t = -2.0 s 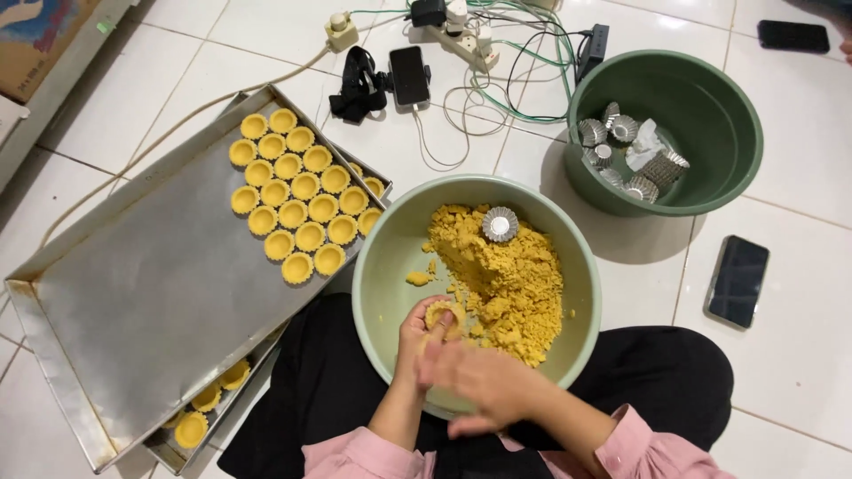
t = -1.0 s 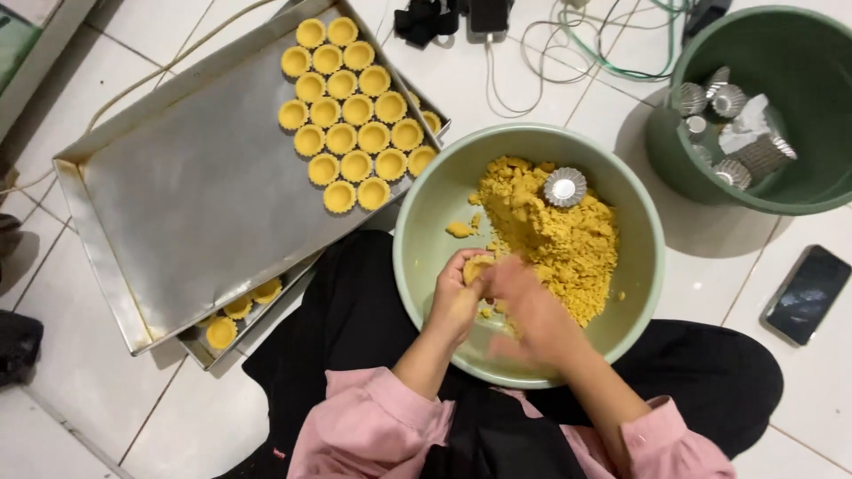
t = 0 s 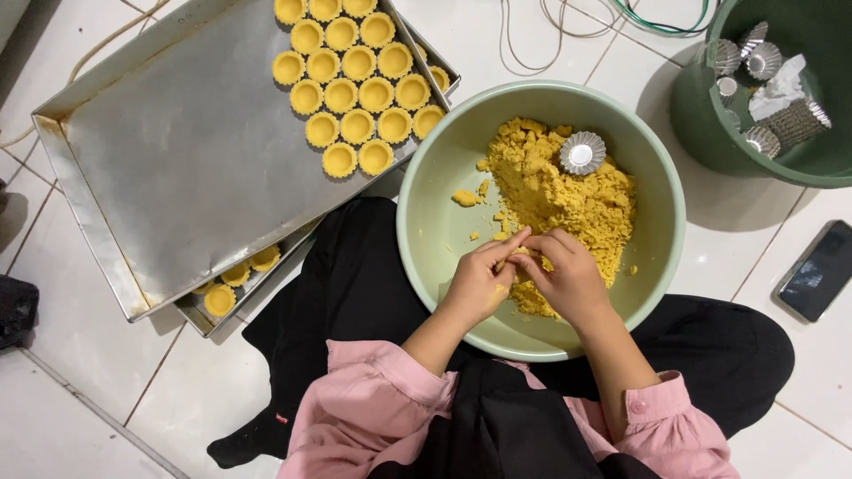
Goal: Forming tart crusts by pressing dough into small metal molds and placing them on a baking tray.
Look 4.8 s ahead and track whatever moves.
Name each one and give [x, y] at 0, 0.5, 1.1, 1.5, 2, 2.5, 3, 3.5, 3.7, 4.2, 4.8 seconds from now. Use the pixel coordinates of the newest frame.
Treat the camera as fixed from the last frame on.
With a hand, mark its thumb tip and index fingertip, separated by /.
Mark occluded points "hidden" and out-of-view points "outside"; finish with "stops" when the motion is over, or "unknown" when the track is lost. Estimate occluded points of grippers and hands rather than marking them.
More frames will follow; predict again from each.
fluted metal tart mold with dough: [519, 253] [521, 254] [519, 261] [508, 264] [525, 280] [521, 287] [536, 281] [524, 282] [511, 280] [505, 281] [501, 272]
left hand: [508, 265]/[525, 231] [511, 266]/[519, 222] [511, 268]/[524, 229] [503, 267]/[514, 235] [494, 244]/[532, 231] [502, 263]/[541, 245] [494, 237]/[549, 222] [494, 234]/[543, 218] [472, 233]/[534, 251] [463, 242]/[523, 253] [449, 227]/[525, 247]
right hand: [520, 257]/[524, 245] [524, 253]/[530, 241] [519, 261]/[524, 251] [501, 295]/[510, 234] [584, 270]/[565, 203] [500, 316]/[506, 220] [577, 335]/[578, 206] [566, 298]/[541, 206] [550, 254]/[521, 234] [500, 271]/[508, 244] [499, 275]/[547, 212]

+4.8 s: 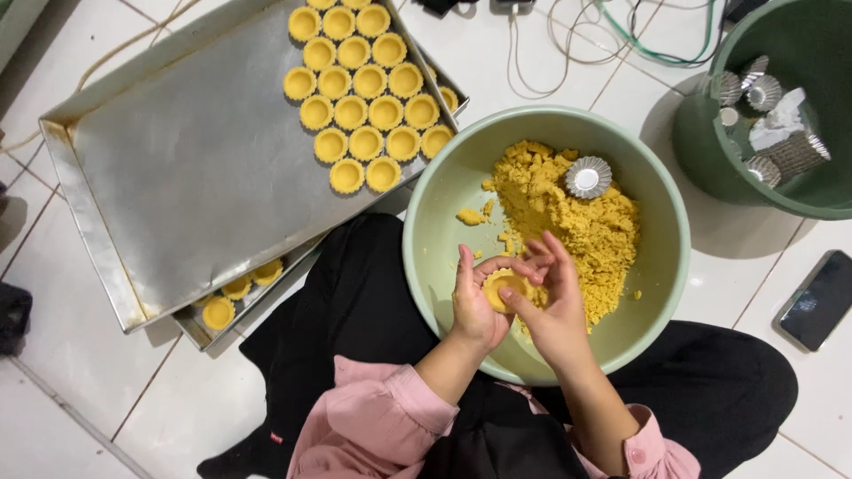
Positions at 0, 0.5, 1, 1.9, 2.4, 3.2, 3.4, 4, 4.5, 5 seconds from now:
fluted metal tart mold with dough: [505, 290] [466, 279] [314, 200] [264, 67] stops
left hand: [453, 244]/[528, 266] [442, 239]/[481, 256] [291, 191]/[300, 183] [240, 96]/[224, 90] [464, 235]/[461, 224] [445, 229]/[449, 223] [439, 230]/[444, 225] [439, 228]/[442, 226] [499, 234]/[497, 254] [442, 242]/[486, 243]
right hand: [502, 293]/[550, 232] [688, 353]/[716, 311] [509, 335]/[493, 310] [490, 333]/[479, 314] [471, 243]/[467, 203] [445, 273]/[441, 248] [495, 327]/[487, 314] [520, 335]/[520, 333] [528, 278]/[485, 249] [474, 253]/[482, 250]

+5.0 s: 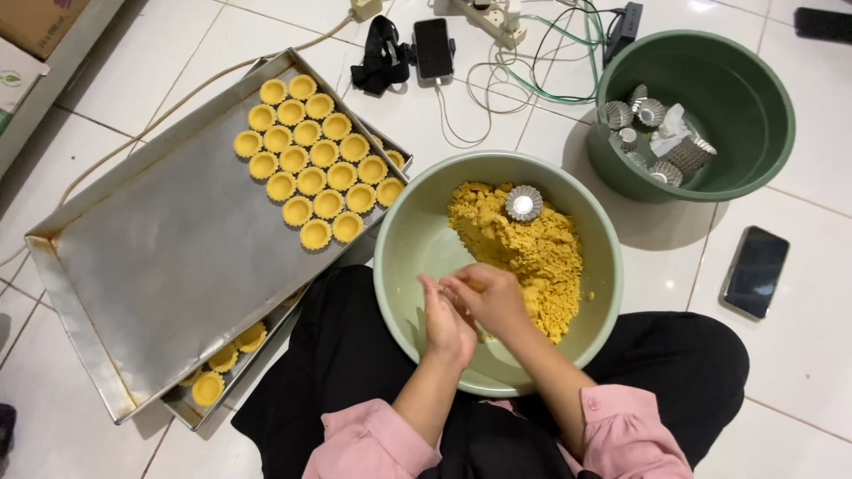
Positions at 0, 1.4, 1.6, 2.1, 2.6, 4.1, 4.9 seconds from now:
fluted metal tart mold: hidden hidden hidden [498, 263] [470, 286] [481, 289] [478, 289]
piece of yellow dough: [475, 285] [473, 311] [477, 306] [485, 295] [492, 284] [481, 284] [478, 285]
left hand: [416, 277]/[456, 273] [413, 276]/[490, 265] [402, 283]/[450, 281] [452, 272]/[456, 264] [455, 278]/[468, 264] [474, 291]/[466, 282] [479, 295]/[475, 273]
right hand: [446, 283]/[452, 279] [470, 303]/[473, 252] [457, 306]/[472, 317] [512, 282]/[515, 283] [492, 299]/[500, 267] [485, 285]/[485, 273] [490, 283]/[484, 272]

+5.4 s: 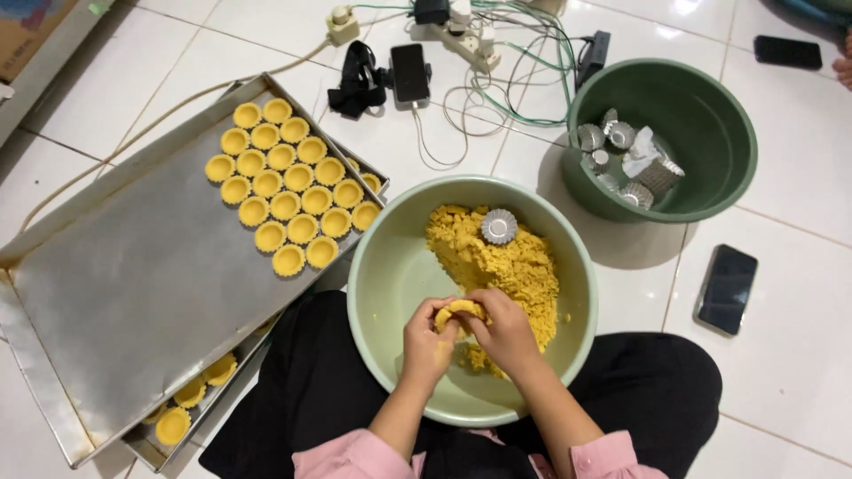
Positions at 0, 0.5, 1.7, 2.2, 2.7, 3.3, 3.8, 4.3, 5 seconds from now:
left hand: [456, 320]/[454, 301] [457, 319]/[457, 297] [454, 324]/[455, 293] [466, 321]/[460, 301] [467, 323]/[469, 299] [463, 323]/[465, 301] [472, 323]/[471, 307] [477, 321]/[469, 306] [478, 326]/[475, 312]
right hand: [465, 312]/[464, 301] [466, 313]/[468, 295] [461, 320]/[469, 299] [445, 435]/[423, 357] [456, 446]/[423, 364] [463, 373]/[457, 303] [467, 376]/[465, 296] [475, 365]/[479, 282] [461, 380]/[460, 322]

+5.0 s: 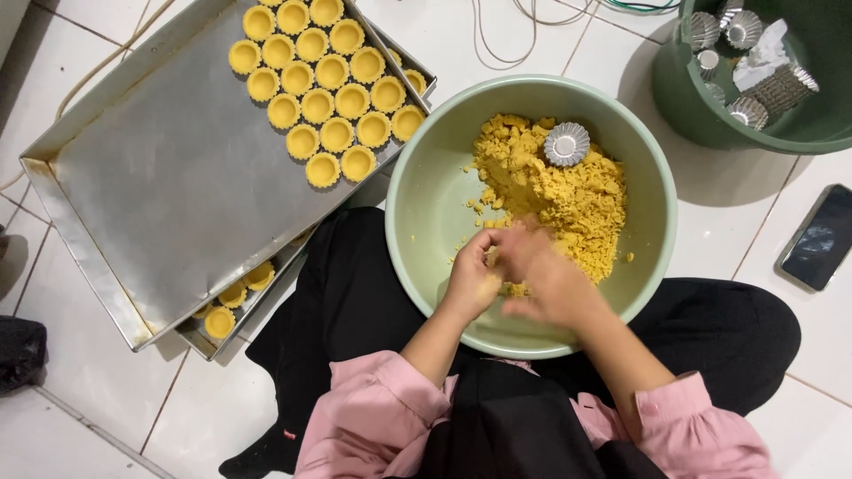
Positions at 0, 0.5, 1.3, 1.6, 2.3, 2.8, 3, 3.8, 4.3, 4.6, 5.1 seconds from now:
fluted metal tart mold: [497, 258] [499, 253] [491, 239] [492, 247] [508, 246] [517, 251] [513, 251] [517, 255] [513, 259] [503, 258] [503, 280]
piece of yellow dough: [497, 258] [499, 253] [491, 239] [492, 247] [508, 246] [517, 251] [513, 251] [517, 255] [513, 259] [503, 258] [509, 264]
left hand: [516, 257]/[514, 241] [516, 250]/[506, 233] [503, 239]/[496, 219] [501, 243]/[495, 224] [520, 251]/[498, 228] [503, 259]/[520, 224] [503, 259]/[517, 221] [500, 261]/[526, 223] [502, 267]/[520, 230] [501, 255]/[509, 229] [506, 253]/[521, 231]
right hand: [495, 315]/[496, 252] [504, 302]/[514, 222] [487, 331]/[487, 254] [480, 374]/[456, 315] [513, 254]/[521, 216] [516, 254]/[517, 240] [514, 250]/[517, 237] [515, 254]/[518, 242] [512, 260]/[516, 248] [501, 296]/[505, 226] [490, 301]/[492, 207]

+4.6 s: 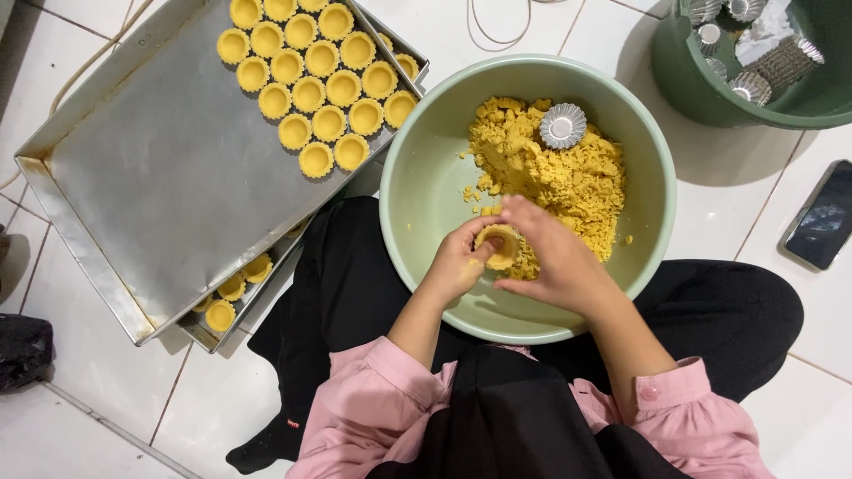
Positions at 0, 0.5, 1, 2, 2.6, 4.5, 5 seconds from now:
fluted metal tart mold: [498, 246] [497, 268] [510, 258] [506, 267] [501, 260] [179, 105] [181, 43]
piece of yellow dough: [498, 246] [503, 251] [510, 258] [506, 267] [501, 260] [179, 105] [181, 43]
left hand: [495, 244]/[503, 217] [499, 241]/[515, 218] [480, 223]/[514, 215] [485, 239]/[516, 226] [456, 213]/[521, 229] [180, 106]/[161, 96] [172, 49]/[159, 48]
right hand: [496, 284]/[498, 213] [482, 288]/[482, 194] [523, 232]/[488, 196] [499, 299]/[481, 207] [497, 251]/[495, 234] unknown

